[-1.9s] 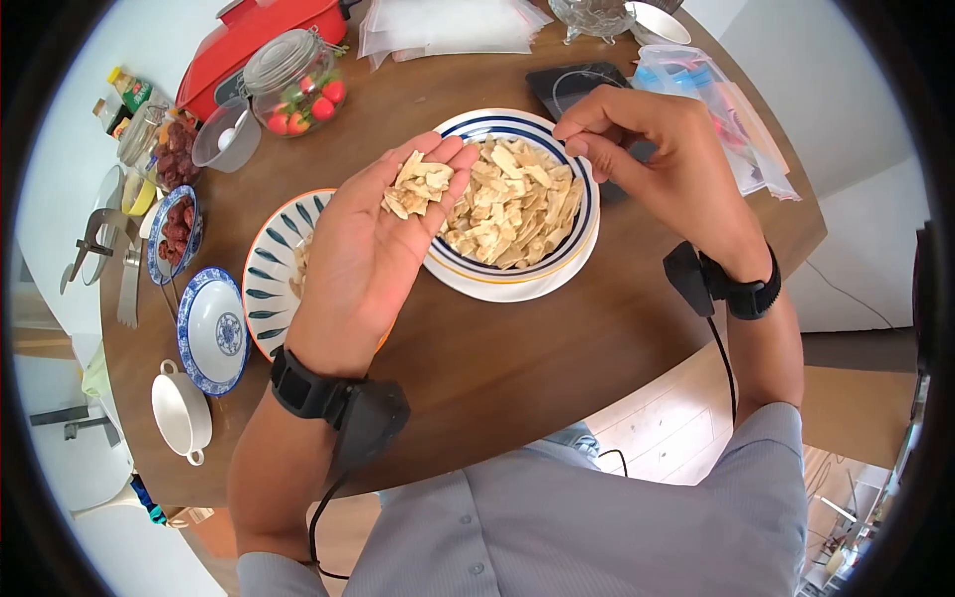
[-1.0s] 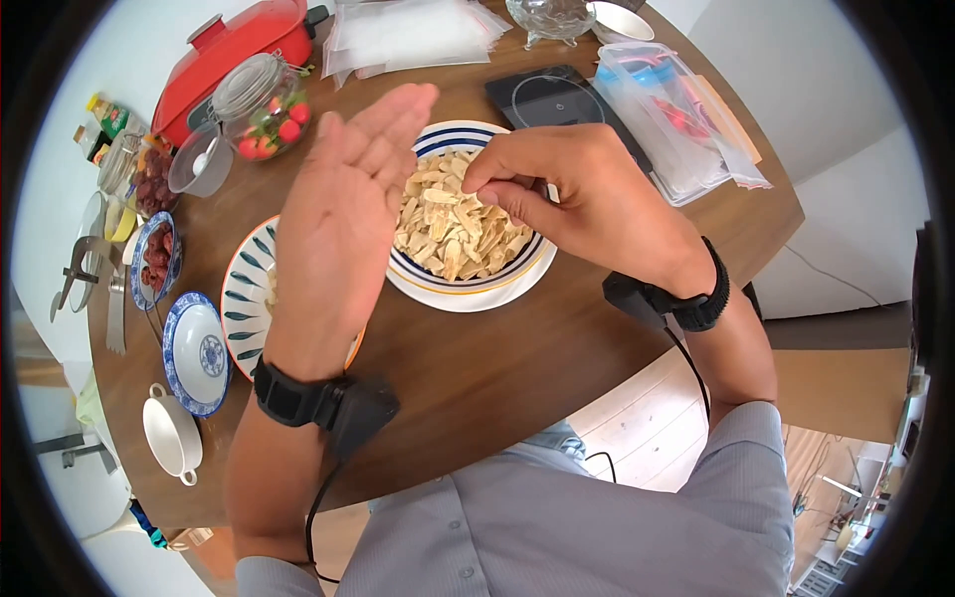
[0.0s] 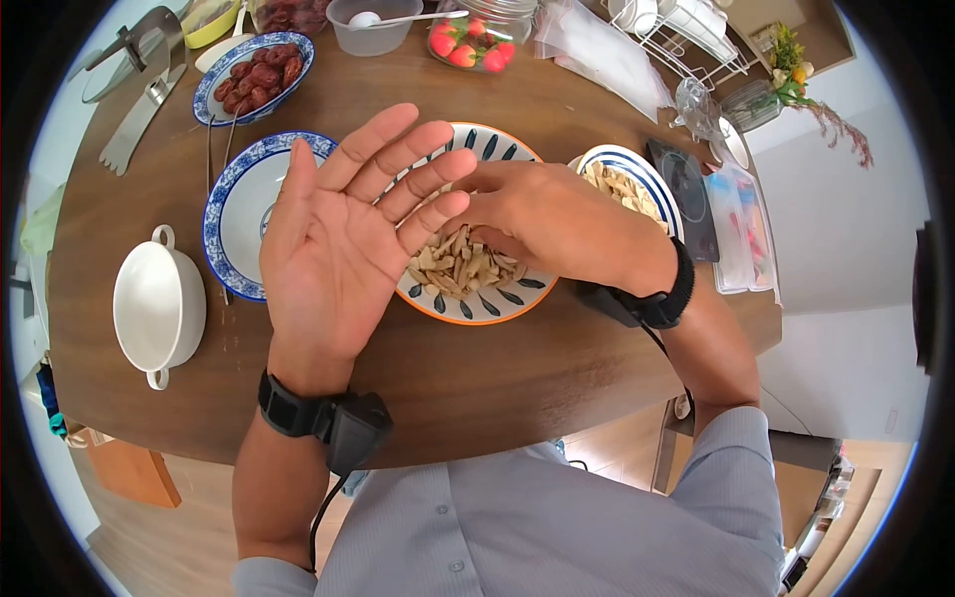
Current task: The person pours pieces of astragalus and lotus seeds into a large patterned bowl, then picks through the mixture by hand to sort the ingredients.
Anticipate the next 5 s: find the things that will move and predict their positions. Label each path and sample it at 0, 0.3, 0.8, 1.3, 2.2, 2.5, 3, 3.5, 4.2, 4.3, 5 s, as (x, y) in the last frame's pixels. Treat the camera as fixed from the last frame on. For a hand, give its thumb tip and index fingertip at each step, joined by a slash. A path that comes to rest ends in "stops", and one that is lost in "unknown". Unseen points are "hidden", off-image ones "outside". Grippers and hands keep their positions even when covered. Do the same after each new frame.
small astragalus sliver: hidden hidden hidden hidden hidden hidden (483, 210) (509, 181) hidden hidden hidden
right hand: (494, 242)/(460, 223) (478, 277)/(437, 225) (476, 236)/(451, 231) (475, 219)/(453, 198) (497, 233)/(466, 226) (490, 239)/(473, 237) (502, 218)/(475, 215) (526, 184)/(516, 174) (513, 202)/(506, 192) (498, 205)/(486, 191) (473, 224)/(460, 206)

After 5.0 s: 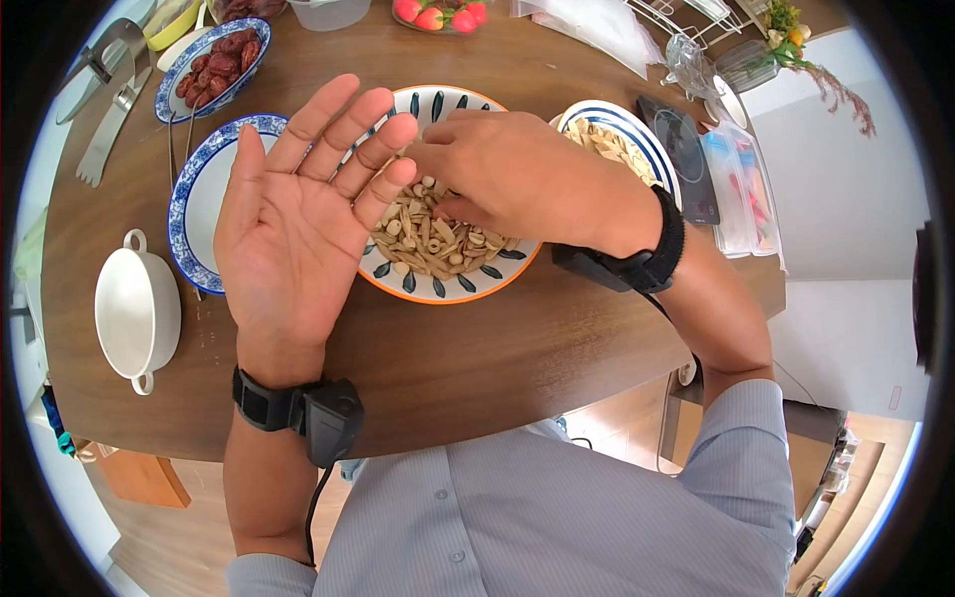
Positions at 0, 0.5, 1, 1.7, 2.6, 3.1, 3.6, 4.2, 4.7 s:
thin pale astragalus slice: hidden hidden hidden (444, 188) (467, 163) hidden hidden hidden hidden
right hand: (443, 191)/(427, 174) (445, 194)/(411, 176) (440, 205)/(425, 180) (457, 180)/(450, 181) (474, 143)/(457, 143) (616, 152)/(602, 138) (457, 156)/(441, 141) (465, 152)/(455, 147) (487, 144)/(479, 131)

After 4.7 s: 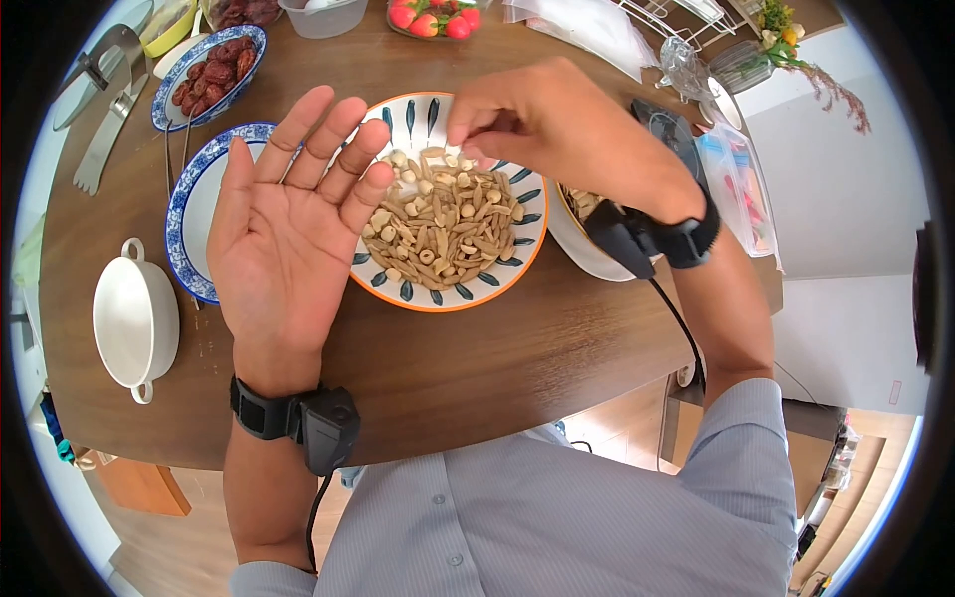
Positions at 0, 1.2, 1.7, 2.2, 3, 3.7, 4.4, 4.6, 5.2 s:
white oval herb slice: hidden hidden hidden hidden hidden hidden (456, 159) (495, 158) (517, 151)
right hand: (482, 152)/(474, 139) (452, 158)/(447, 151) (460, 157)/(457, 156) (473, 168)/(471, 154) (618, 163)/(616, 159) (462, 161)/(470, 161) (487, 155)/(485, 140) (519, 158)/(508, 148) (541, 166)/(529, 155)

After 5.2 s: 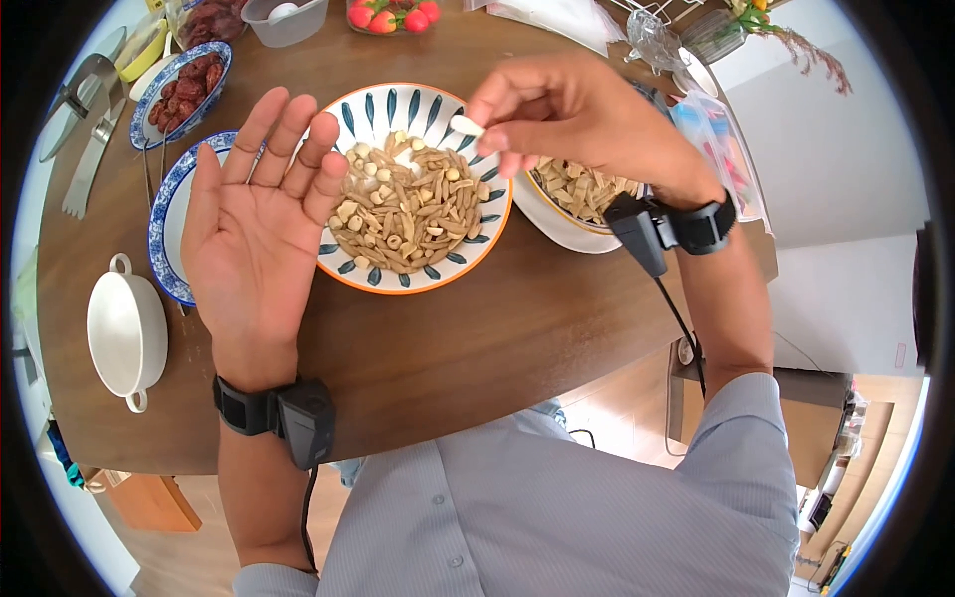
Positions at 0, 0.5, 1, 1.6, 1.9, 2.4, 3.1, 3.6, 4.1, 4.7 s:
right hand: (491, 137)/(481, 128) (562, 148)/(555, 126) (437, 203)/(384, 182) (417, 227)/(367, 191) (419, 204)/(382, 191) (405, 217)/(379, 198) (402, 194)/(397, 185) (400, 185)/(378, 177) (399, 202)/(387, 186) (403, 175)/(391, 172)

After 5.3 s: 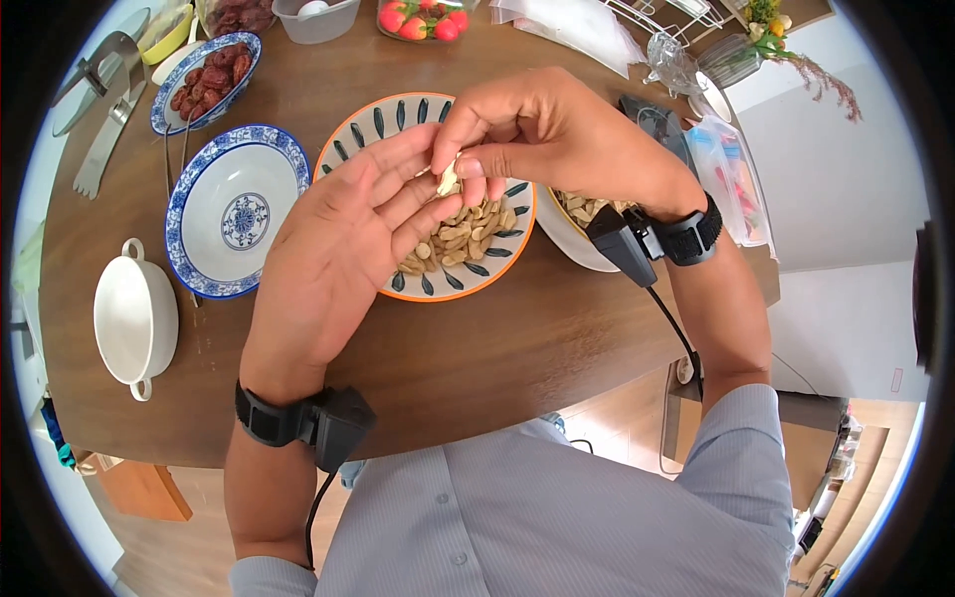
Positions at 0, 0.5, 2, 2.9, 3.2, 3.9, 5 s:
pale jagged astragalus slice: (448, 178) (439, 163) (624, 182) hidden hidden hidden hidden
right hand: (466, 167)/(446, 170) (458, 152)/(436, 154) (634, 183)/(622, 167) (490, 230)/(463, 185) (466, 229)/(417, 193) (459, 240)/(446, 229) (463, 234)/(456, 227)

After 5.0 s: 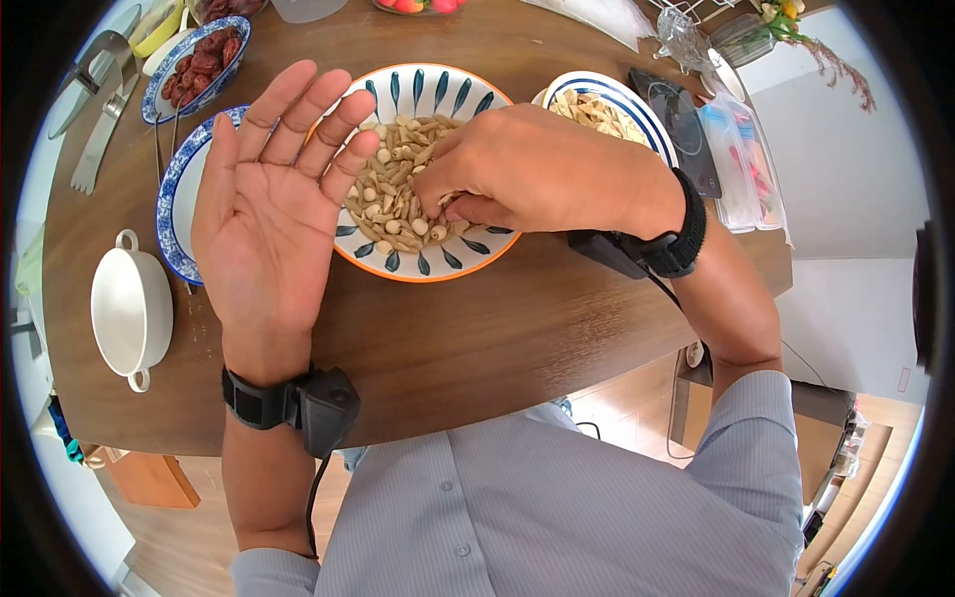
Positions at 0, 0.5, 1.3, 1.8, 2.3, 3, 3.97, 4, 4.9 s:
left hand: (209, 130)/(305, 63) (213, 129)/(304, 63) (214, 129)/(305, 61) (208, 127)/(304, 68) (209, 128)/(305, 68) (187, 141)/(271, 74) stops
right hand: (461, 209)/(454, 202) (459, 186)/(442, 177) (444, 145)/(439, 144) (455, 130)/(446, 136) (628, 116)/(620, 112) (468, 153)/(440, 126) (455, 148)/(434, 144) (454, 148)/(435, 143) (639, 133)/(632, 121)

